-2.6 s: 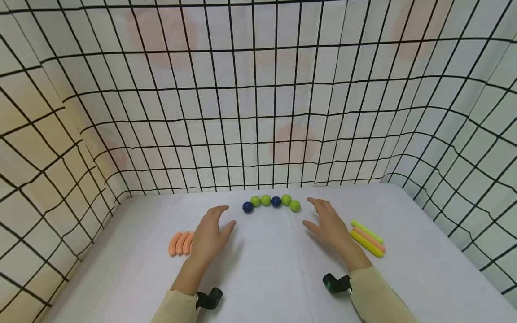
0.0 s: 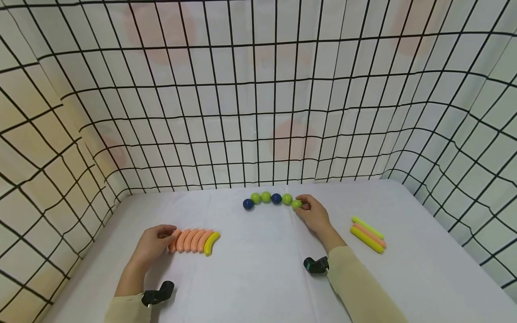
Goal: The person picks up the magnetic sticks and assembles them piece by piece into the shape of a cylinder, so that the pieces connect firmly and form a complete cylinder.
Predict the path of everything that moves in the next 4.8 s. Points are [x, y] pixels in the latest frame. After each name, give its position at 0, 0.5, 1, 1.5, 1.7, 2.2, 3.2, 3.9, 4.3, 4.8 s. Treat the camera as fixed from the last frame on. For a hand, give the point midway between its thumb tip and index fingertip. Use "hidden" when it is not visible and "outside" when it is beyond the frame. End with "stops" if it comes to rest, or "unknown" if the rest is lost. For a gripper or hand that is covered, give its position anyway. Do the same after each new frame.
green magnetic ball: [296, 205] [297, 205] [297, 206] [297, 211] [297, 213] [296, 215] [288, 216] [280, 223] stops
curved peach magnetic stick: [174, 240] [173, 240] [172, 240] [170, 238] [174, 232] [203, 212] [246, 215] [258, 221] [260, 224] [263, 225]
left hand: [180, 233] [180, 233] [178, 234] [178, 230] [183, 225] [211, 209] [250, 215] [263, 220] [265, 223] [266, 224]
right hand: [300, 202] [301, 203] [301, 205] [301, 209] [301, 211] [299, 213] [291, 214] [283, 222] stops

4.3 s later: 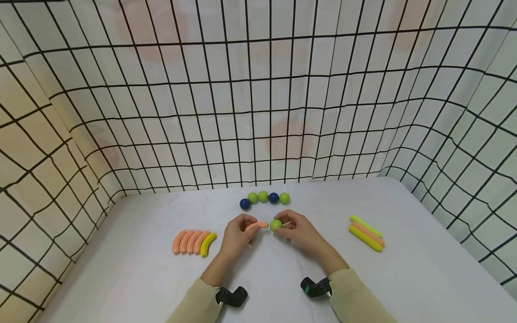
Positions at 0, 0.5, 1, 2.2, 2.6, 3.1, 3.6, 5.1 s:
green magnetic ball: [275, 225] [276, 225] [277, 221] [264, 217] [257, 217] [255, 219] [257, 219] [268, 228]
curved peach magnetic stick: [257, 224] [260, 225] [262, 227] [264, 237] [263, 236] [264, 236] [269, 233] [283, 228]
right hand: [278, 224] [279, 224] [280, 220] [278, 222] [278, 233] [278, 236] [281, 232] [288, 218]

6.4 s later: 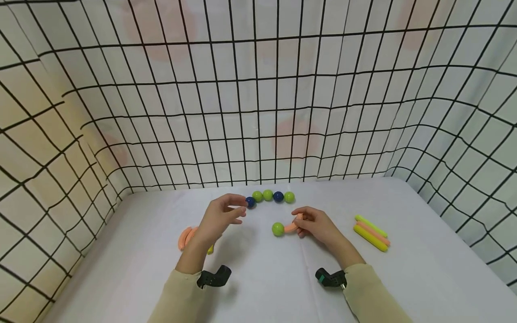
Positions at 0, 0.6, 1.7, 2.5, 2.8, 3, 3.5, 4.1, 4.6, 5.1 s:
curved peach magnetic stick: [182, 238] [182, 238] [182, 238] [182, 238] [182, 238] [181, 237] [180, 230] [192, 213] [211, 210] [221, 209]
left hand: [250, 204] [212, 202] [191, 227] [193, 228] [193, 229] [193, 229] [189, 220] [199, 202] [214, 199] [224, 197]

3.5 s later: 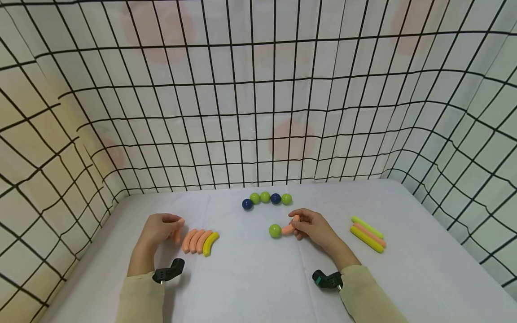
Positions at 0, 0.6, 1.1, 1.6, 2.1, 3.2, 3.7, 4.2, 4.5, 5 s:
curved peach magnetic stick: [177, 232] [190, 215] [208, 211] [218, 211] [231, 214] [257, 230] [259, 232] [262, 234] [263, 234] [267, 237]
left hand: [186, 222] [196, 204] [211, 200] [221, 198] [233, 202] [256, 219] [257, 222] [260, 225] [261, 226] [264, 229]

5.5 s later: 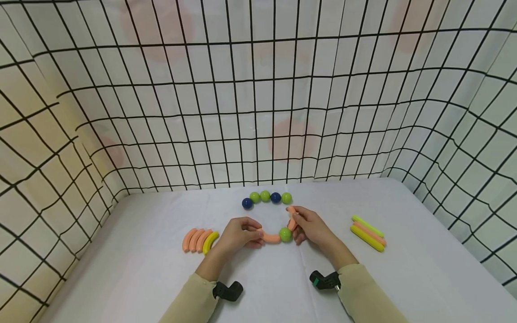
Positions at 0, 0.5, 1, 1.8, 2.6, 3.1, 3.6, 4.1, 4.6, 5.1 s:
curved peach magnetic stick: [292, 219] [291, 218] [289, 218] [284, 218] [279, 218] stops
curved peach magnetic stick: [269, 238] [273, 240] [274, 241] [276, 243] [281, 244] stops
dark blue magnetic ball: [247, 204] [247, 204] [247, 204] [247, 204] [247, 204] [247, 204] [247, 204] [245, 205] [246, 208] [256, 217]
left hand: [266, 230] [270, 233] [271, 234] [271, 238] [269, 233] [258, 213] [254, 199] [253, 204] [255, 207] [262, 216]
right hand: [294, 211] [292, 211] [289, 214] [286, 222] [290, 224] stops

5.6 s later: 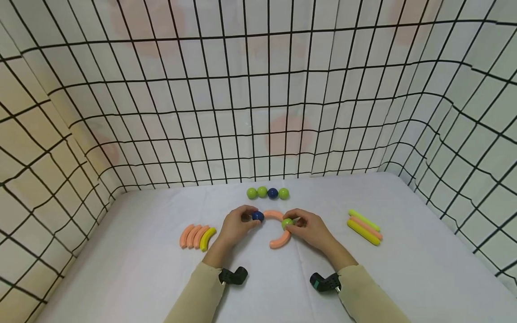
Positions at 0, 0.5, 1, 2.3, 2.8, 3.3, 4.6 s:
green magnetic ball: [251, 193] [251, 193] [251, 193] [252, 193] [251, 194] [248, 197] [256, 211]
left hand: [262, 215] [263, 216] [263, 215] [257, 192] [257, 193] [255, 195] [261, 209]

